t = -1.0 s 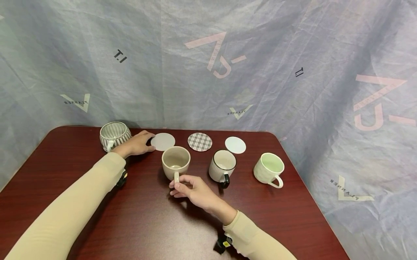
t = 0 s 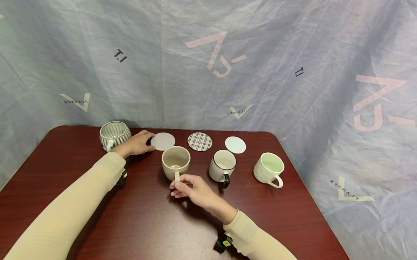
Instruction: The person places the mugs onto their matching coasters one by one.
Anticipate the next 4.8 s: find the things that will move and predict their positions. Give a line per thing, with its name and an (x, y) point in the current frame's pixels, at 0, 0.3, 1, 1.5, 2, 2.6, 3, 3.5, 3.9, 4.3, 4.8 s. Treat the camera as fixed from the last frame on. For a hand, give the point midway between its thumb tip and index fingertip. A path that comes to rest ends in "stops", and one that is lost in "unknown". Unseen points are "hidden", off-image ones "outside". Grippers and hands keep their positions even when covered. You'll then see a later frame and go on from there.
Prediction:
beige ceramic mug: (176, 162) (176, 163) (176, 163) (176, 162) (175, 160) (175, 155) (176, 152) (174, 148) (172, 146) (170, 141) (169, 139)
right hand: (173, 186) (173, 186) (173, 185) (176, 183) (176, 180) (175, 174) (175, 171) (174, 167) (170, 164) (168, 159) (166, 156)

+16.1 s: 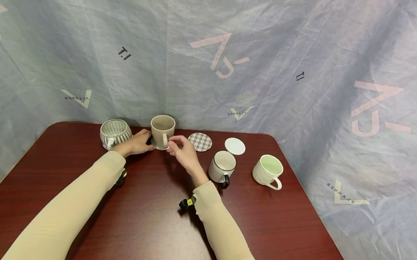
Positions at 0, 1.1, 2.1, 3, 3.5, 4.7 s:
left hand: (154, 140) (153, 141) (150, 139) (155, 136) (165, 137) (185, 140)
right hand: (168, 141) (171, 142) (195, 148) (223, 156) (230, 160) (238, 165)

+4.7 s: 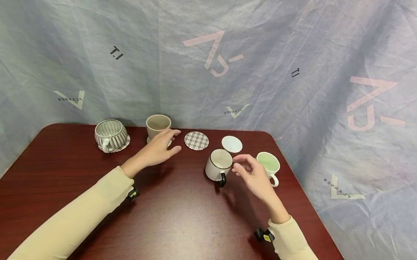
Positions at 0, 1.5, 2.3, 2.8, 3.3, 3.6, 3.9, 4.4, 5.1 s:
left hand: (181, 140) (190, 141) stops
right hand: (234, 163) (236, 169) (237, 170) (237, 171) (236, 171) (236, 171) (236, 172) (235, 173) (232, 176)

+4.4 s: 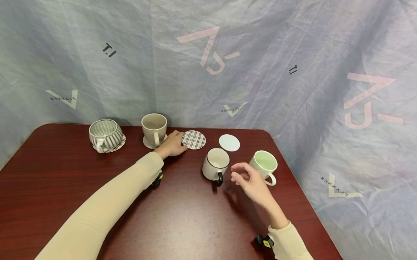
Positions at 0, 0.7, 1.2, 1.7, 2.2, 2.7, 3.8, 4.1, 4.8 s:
right hand: (232, 172) (229, 175) (225, 179) (222, 179) (218, 180) stops

